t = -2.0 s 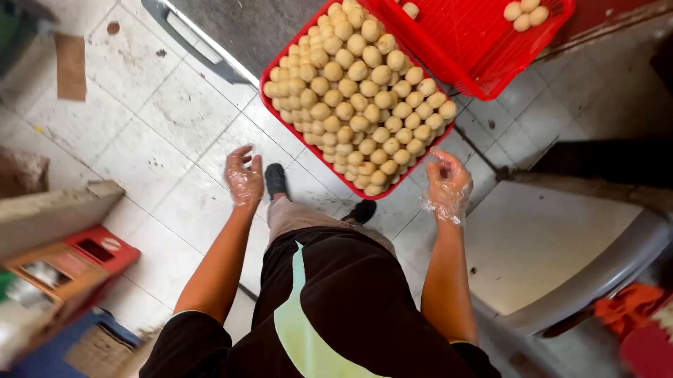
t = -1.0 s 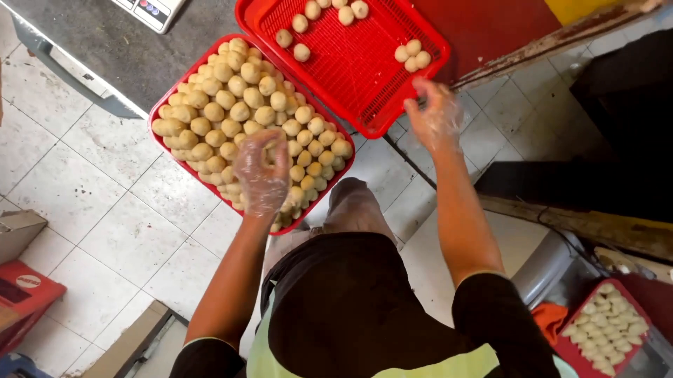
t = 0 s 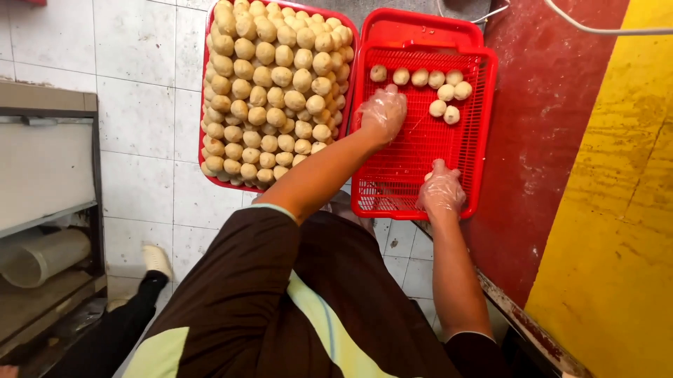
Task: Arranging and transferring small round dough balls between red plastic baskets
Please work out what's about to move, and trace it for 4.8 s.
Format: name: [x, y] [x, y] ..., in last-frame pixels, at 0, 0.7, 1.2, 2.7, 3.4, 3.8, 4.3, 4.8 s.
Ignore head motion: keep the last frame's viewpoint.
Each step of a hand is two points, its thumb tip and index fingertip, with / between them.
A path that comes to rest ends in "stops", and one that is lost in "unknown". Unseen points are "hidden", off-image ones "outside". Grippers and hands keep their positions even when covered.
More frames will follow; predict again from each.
bunch of four dough balls: [435, 174] [326, 141] [307, 157] hidden hidden hidden hidden hidden
bunch of three dough balls: [445, 105] [445, 105] [445, 105] [445, 105] [437, 104] [435, 108] [364, 143] [310, 156]
dough ball: [385, 100] [265, 115] [246, 147] hidden hidden hidden hidden hidden
dough ball: [401, 76] [401, 76] [401, 76] [401, 76] [401, 76] [396, 76] [295, 143] hidden
left hand: [395, 108]/[393, 108] [291, 136]/[284, 117] [275, 175]/[267, 140] [228, 141]/[200, 111] [401, 114]/[409, 80] [402, 94]/[404, 88] [306, 153]/[294, 131] [280, 160]/[275, 135]
right hand: [424, 199]/[432, 169] [307, 149]/[323, 120] [291, 148]/[303, 138] [255, 141]/[263, 127] [421, 105]/[449, 85] [432, 108]/[435, 101] [345, 144]/[360, 126] [283, 158]/[301, 138]

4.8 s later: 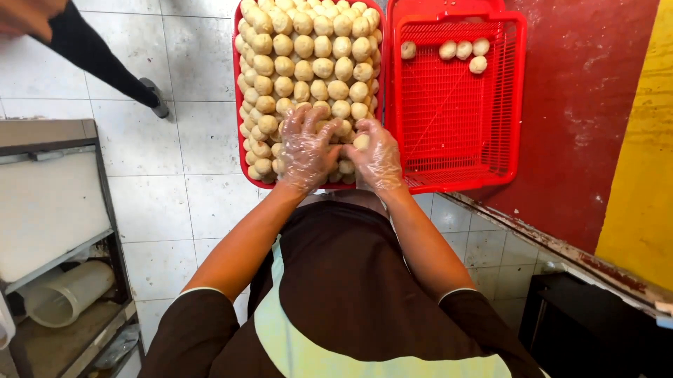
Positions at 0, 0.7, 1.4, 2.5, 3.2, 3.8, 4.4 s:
dough ball: [408, 49] [408, 49] [420, 51] [263, 142] [262, 145] [241, 158] [246, 154]
pair of dough balls: [471, 57] [471, 57] [477, 49] [285, 145] [303, 161] [293, 148] [305, 147]
left hand: [339, 149]/[337, 124] [414, 127]/[421, 100] [431, 61]/[423, 69] [272, 155]/[255, 129] [273, 156]/[258, 144] [257, 156]/[254, 143] [274, 158]/[254, 142]
right hand: [342, 146]/[357, 124] [459, 89]/[466, 83] [466, 62]/[469, 47] [287, 159]/[286, 135] [289, 171]/[300, 147] [280, 135]/[288, 135] [301, 157]/[307, 140]

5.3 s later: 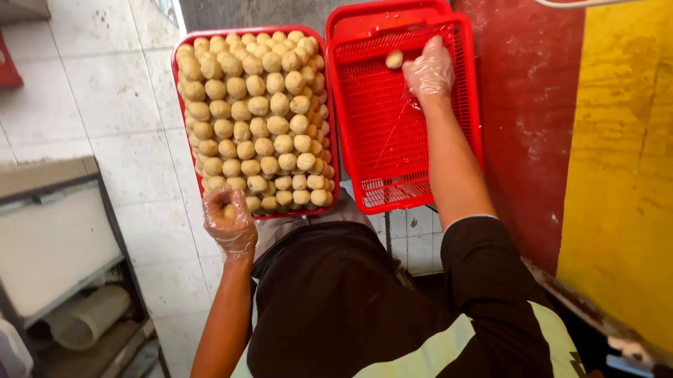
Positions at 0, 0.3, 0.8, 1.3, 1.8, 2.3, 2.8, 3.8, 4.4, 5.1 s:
red perforated plastic basket: [405, 113] [405, 113] [405, 113] [405, 113] [405, 113] [405, 113] [405, 123] outside outside outside
dough ball: [229, 211] [238, 206] [258, 192] hidden hidden hidden hidden hidden hidden hidden
dough ball: [394, 60] [390, 69] [293, 175] [284, 186] hidden hidden hidden hidden hidden hidden
dough ball: [431, 53] [403, 73] [306, 190] [293, 202] [287, 230] [380, 170] [380, 170] outside outside outside
left hand: [235, 193]/[228, 192] [243, 194]/[239, 191] [270, 199]/[254, 184] [272, 204]/[265, 191] [289, 246]/[280, 206] [344, 254]/[336, 222] [349, 255]/[349, 230] outside outside outside
right hand: [410, 62]/[429, 53] [386, 77]/[389, 59] [287, 192]/[286, 169] [284, 198]/[282, 183] [282, 242]/[289, 216] [386, 215]/[394, 203] [401, 195]/[423, 200] outside outside outside

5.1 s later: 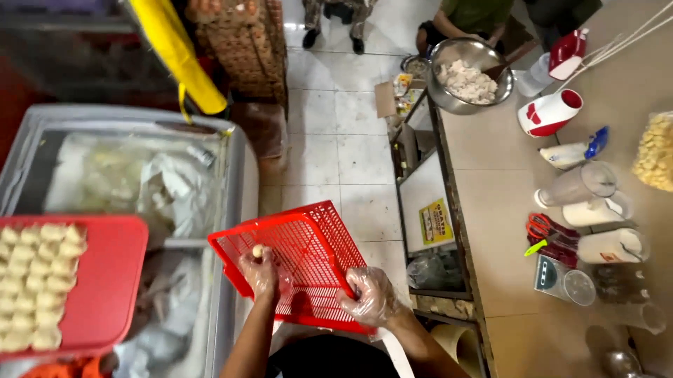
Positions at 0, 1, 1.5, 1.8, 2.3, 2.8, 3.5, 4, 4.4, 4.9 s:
red perforated plastic basket: [297, 268] [354, 38] outside outside outside outside outside outside outside outside
dough ball: [259, 252] outside outside hidden hidden hidden hidden hidden hidden hidden
left hand: [265, 250]/[256, 251] outside outside outside outside outside outside outside outside outside
right hand: [341, 287]/[357, 297] [385, 3]/outside outside outside outside outside outside outside outside outside

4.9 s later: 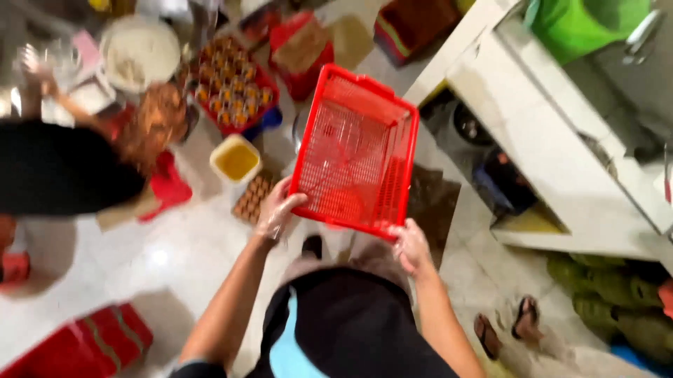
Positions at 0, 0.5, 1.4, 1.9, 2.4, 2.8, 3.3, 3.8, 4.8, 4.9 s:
red perforated plastic basket: [355, 152] [360, 56] [422, 8] [422, 8] hidden hidden hidden hidden hidden hidden
left hand: [307, 192]/[297, 173] [328, 147]/[319, 154] [377, 102]/[363, 108] [326, 170]/[311, 171] outside outside outside outside outside outside
right hand: [386, 227]/[394, 224] [408, 64]/[413, 64] [400, 85]/[400, 84] [310, 110]/[306, 111] [226, 377]/[217, 373] outside outside outside outside outside

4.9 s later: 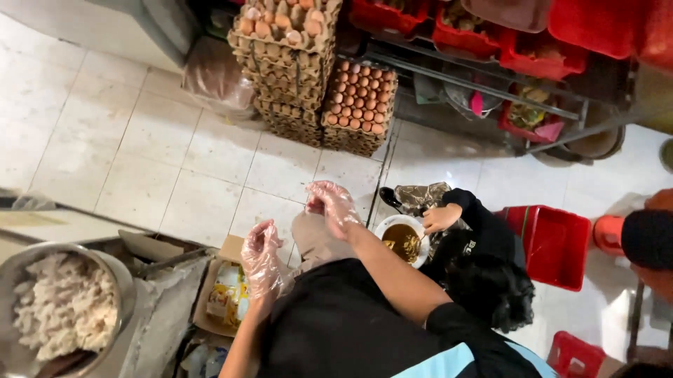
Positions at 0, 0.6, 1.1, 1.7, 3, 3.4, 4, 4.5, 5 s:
red basket filled with dough balls: hidden outside outside outside [410, 27] outside outside outside outside
left hand: [272, 225]/[270, 221] [284, 52]/[286, 54] outside outside [332, 8]/[347, 6] outside outside outside outside
right hand: [310, 186]/[309, 187] outside outside outside outside/[427, 3] unknown

